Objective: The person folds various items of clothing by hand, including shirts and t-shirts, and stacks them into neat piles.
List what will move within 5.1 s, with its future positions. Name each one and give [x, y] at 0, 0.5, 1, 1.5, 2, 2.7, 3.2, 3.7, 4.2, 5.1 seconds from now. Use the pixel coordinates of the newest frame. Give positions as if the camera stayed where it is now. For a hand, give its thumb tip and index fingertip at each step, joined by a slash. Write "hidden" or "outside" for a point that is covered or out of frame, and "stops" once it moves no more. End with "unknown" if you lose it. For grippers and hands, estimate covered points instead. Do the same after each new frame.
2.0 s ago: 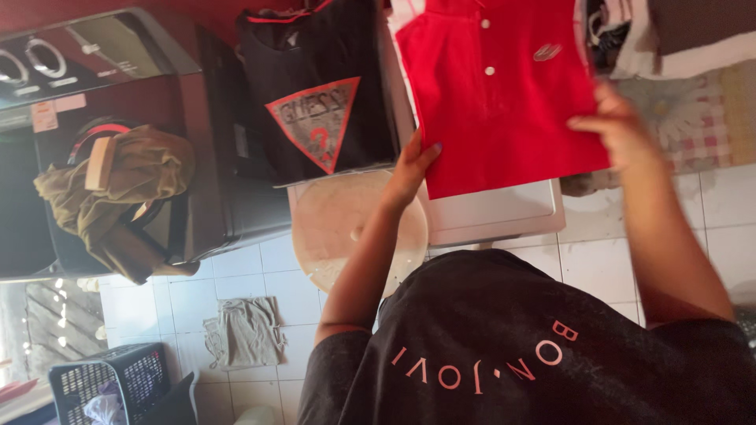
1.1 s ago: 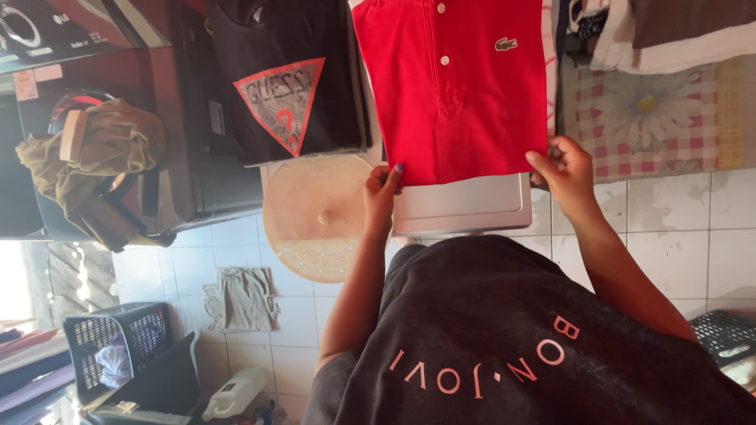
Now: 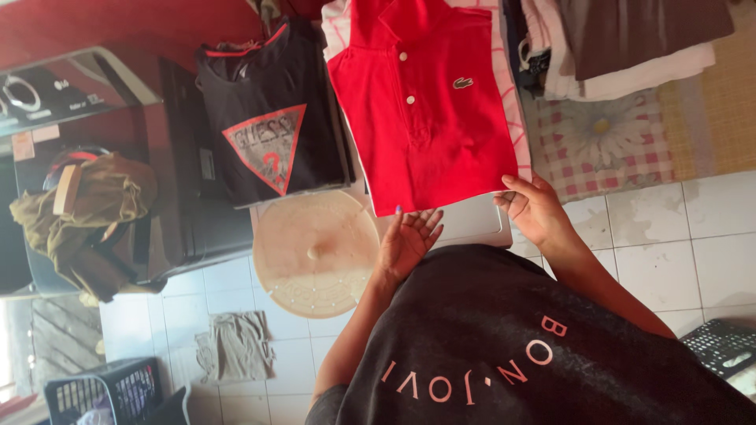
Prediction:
folded red polo with pink checked shirt: [425, 109] [439, 107] [419, 100] [418, 106] [400, 92] [210, 118] [251, 135] [228, 134] [231, 122] [237, 132]
left hand: [395, 210]/[416, 212] [383, 204]/[389, 190] [379, 174]/[383, 160] [364, 172]/[373, 168] [341, 132]/[353, 119] [97, 133]/[113, 126] [231, 157]/[235, 151] [226, 173]/[213, 173] [222, 169]/[216, 171] [276, 217]/[243, 217]
right hand: [510, 181]/[511, 171] [528, 183]/[531, 159] [553, 169]/[522, 173] [512, 135]/[508, 124] [504, 90]/[497, 77] [308, 64]/[302, 47] [324, 137]/[325, 107] [312, 152]/[328, 133] [306, 120]/[316, 118] [403, 219]/[397, 208]

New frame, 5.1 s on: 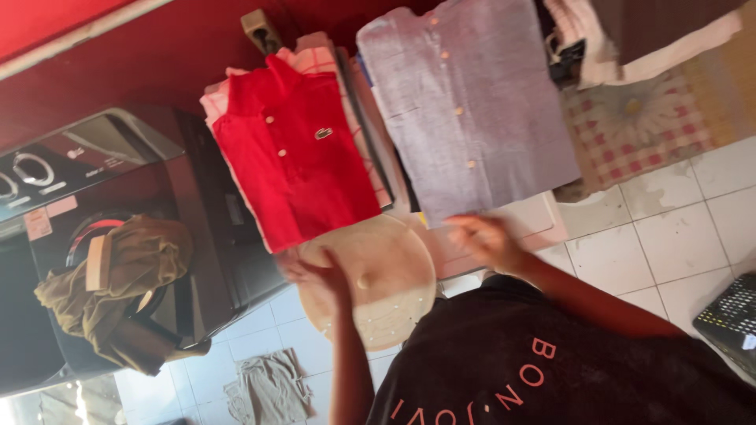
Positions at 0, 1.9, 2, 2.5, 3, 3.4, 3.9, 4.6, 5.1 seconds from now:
folded lavender button-up shirt: [470, 109] [308, 88] [287, 114] [313, 149] [297, 150] [298, 142] [299, 155] stops
left hand: [321, 247]/[292, 252] [149, 162]/[157, 141] [161, 196]/[164, 163] [285, 239]/[276, 217] [317, 189]/[287, 169] [353, 179]/[329, 151] [436, 196]/[425, 166] [502, 176]/[486, 139] [434, 210]/[409, 194]
right hand: [458, 230]/[451, 220] outside [412, 54]/[396, 48] [385, 184]/[375, 152] [327, 96]/[338, 82] [327, 65]/[336, 64] [417, 128]/[407, 116] [460, 79]/[453, 67] [494, 104]/[499, 74]

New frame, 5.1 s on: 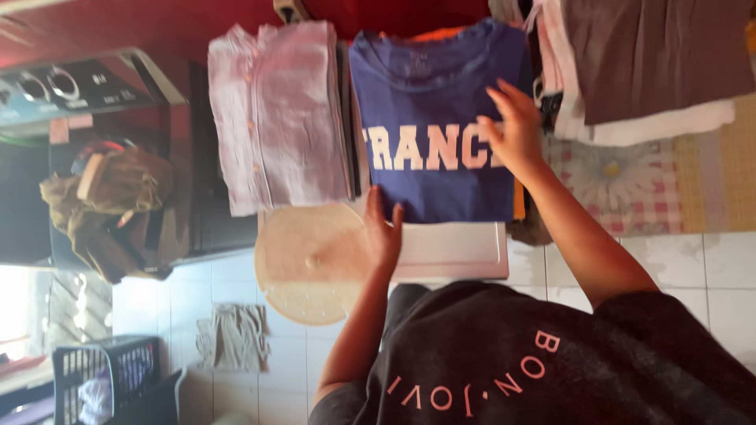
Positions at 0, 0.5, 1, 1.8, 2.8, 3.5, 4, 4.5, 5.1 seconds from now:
folded blue FRANCE t-shirt with orange garment: [437, 128] [448, 126] [459, 123] [438, 113] [229, 75] [268, 106] [283, 112] stops
left hand: [402, 206]/[381, 184] [377, 186]/[373, 197] [393, 196]/[395, 203] [337, 152]/[381, 144] [139, 94]/[140, 68] [234, 161]/[223, 142] [415, 191]/[410, 173] [419, 183]/[406, 178] [406, 188]/[388, 179]
right hand: [481, 118]/[492, 88] [513, 199]/[531, 186] [528, 179]/[528, 175] [525, 133]/[503, 138] [280, 59]/[261, 7] [316, 151]/[333, 114] [531, 147]/[547, 130] [526, 161]/[537, 141] [511, 173]/[529, 147]

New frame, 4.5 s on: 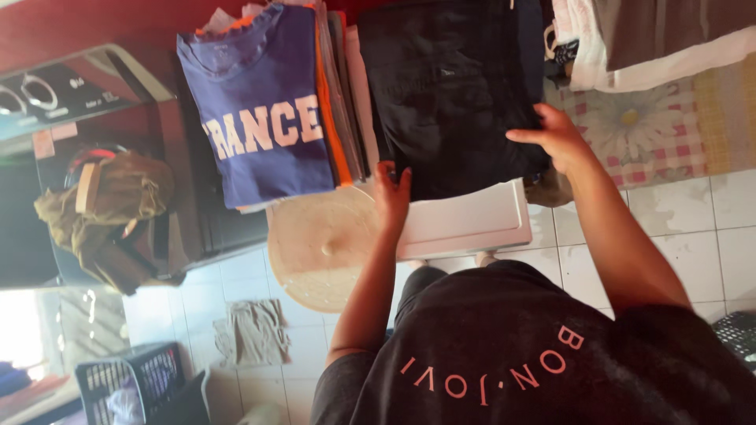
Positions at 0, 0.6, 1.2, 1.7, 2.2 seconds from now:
folded black garment: [455, 97] [455, 97] [455, 97] [450, 59] [505, 52]
left hand: [407, 169]/[394, 166] [394, 175]/[375, 169] [404, 168]/[395, 162] [387, 42]/[400, 52] unknown
right hand: [510, 132]/[519, 108] [498, 145]/[513, 115] [501, 131]/[534, 82] [480, 96]/[480, 77] [554, 112]/[552, 82]

